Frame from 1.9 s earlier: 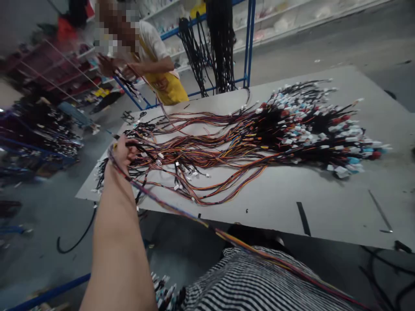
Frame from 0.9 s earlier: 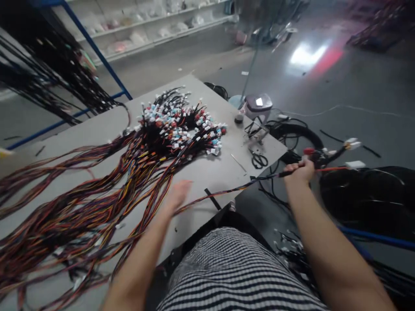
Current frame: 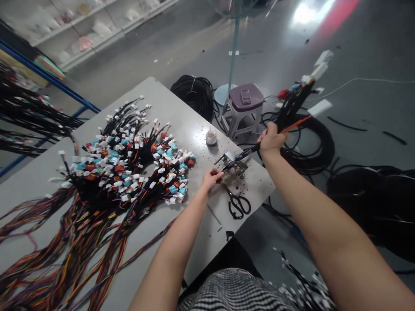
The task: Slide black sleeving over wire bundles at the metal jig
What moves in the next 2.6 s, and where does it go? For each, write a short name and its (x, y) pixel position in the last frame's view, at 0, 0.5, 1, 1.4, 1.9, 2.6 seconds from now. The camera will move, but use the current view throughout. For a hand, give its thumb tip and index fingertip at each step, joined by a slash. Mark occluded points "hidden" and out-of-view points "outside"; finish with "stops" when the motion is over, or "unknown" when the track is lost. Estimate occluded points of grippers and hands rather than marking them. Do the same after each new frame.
multicolored wire bundle with connectors: (245, 154) (224, 168) stops
L-shaped metal hex key: (215, 217) (215, 217) (209, 206) (226, 214) (247, 194) (236, 179)
right hand: (269, 120)/(266, 131) (222, 189)/(223, 191) (216, 216)/(214, 213) (232, 218)/(229, 217) (256, 200)/(253, 201) (241, 176)/(238, 185)

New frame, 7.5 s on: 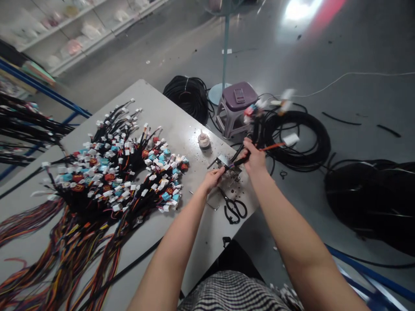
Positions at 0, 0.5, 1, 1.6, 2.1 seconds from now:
multicolored wire bundle with connectors: (237, 159) (226, 165) (225, 166) (224, 161) (214, 170)
left hand: (226, 165)/(221, 176) (217, 172)/(217, 184) (217, 172)/(216, 183) (218, 165)/(219, 180) (210, 173)/(213, 184)
right hand: (242, 137)/(245, 140) (234, 134)/(237, 146) (228, 160)/(229, 156) (239, 219)/(243, 211) (230, 196)/(228, 206)

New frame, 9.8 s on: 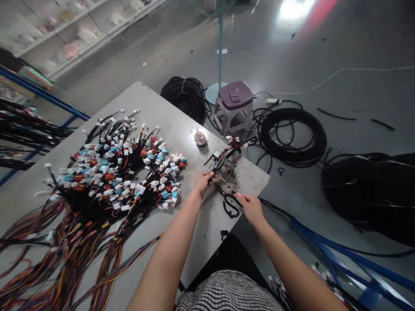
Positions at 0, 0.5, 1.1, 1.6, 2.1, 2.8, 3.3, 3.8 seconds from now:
L-shaped metal hex key: (228, 194) (217, 174) (221, 179) stops
black sleeving tube: hidden (248, 140) (235, 151) (235, 151) (236, 151) (232, 155) (230, 154) (244, 146)
left hand: (216, 172)/(215, 175) (211, 165)/(214, 177) (209, 164)/(216, 179) (215, 173)/(215, 183) (214, 179)/(219, 177) (214, 177)/(217, 176) (216, 172)/(215, 181) (216, 172)/(216, 179)
right hand: (237, 194)/(234, 196) (220, 171)/(220, 174) (230, 158)/(232, 156) unknown

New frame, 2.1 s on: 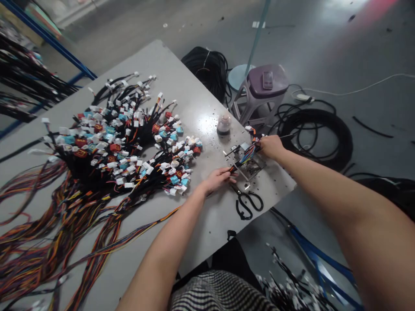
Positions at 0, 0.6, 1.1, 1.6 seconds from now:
black sleeving tube: (261, 145) (257, 149) (256, 148) (275, 141)
left hand: (234, 174)/(237, 172) (235, 171)/(236, 170) (239, 166)/(233, 175) (238, 166)/(234, 173)
right hand: (258, 150)/(259, 148) (255, 157)/(253, 155) (252, 155)/(244, 154) (285, 142)/(280, 141)

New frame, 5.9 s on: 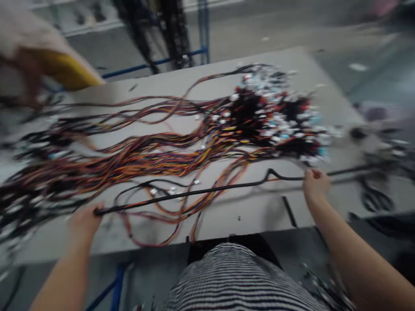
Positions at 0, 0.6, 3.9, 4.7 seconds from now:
multicolored wire bundle with connectors: (207, 191) (84, 276) (215, 188) (273, 181)
black sleeving tube: (207, 190) (98, 273) (235, 166) (274, 181)
left hand: (101, 208)/(100, 216) (72, 254)/(70, 274) (126, 201)/(121, 213) (273, 182)/(268, 177)
right hand: (289, 169)/(289, 170) (99, 283)/(107, 280) (308, 133)/(314, 133) (282, 185)/(277, 177)

